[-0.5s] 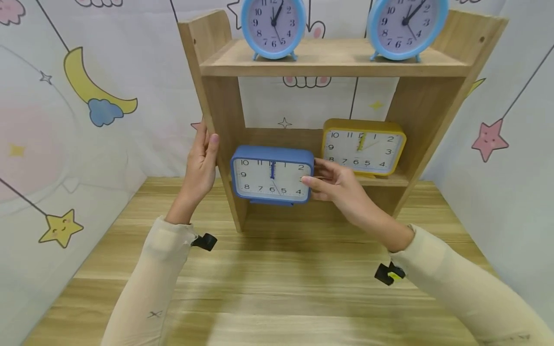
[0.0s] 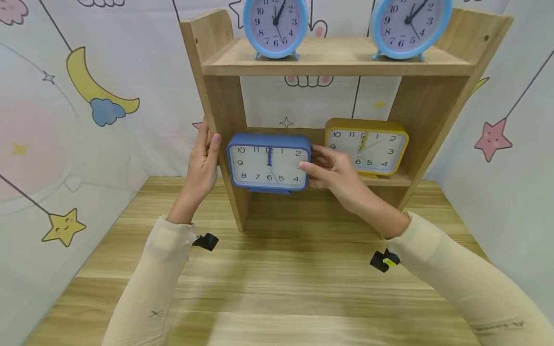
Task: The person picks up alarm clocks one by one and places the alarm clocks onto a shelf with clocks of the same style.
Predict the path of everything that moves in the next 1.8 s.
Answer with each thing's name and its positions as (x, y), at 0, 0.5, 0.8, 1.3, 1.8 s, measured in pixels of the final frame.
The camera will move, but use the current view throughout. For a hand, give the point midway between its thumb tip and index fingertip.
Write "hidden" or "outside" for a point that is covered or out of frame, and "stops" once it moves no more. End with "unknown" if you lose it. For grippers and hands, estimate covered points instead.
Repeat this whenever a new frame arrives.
blue rectangular alarm clock: (269, 164) (267, 155) (267, 152) (267, 147) (267, 147)
right hand: (297, 156) (292, 146) (292, 142) (291, 138) (292, 137)

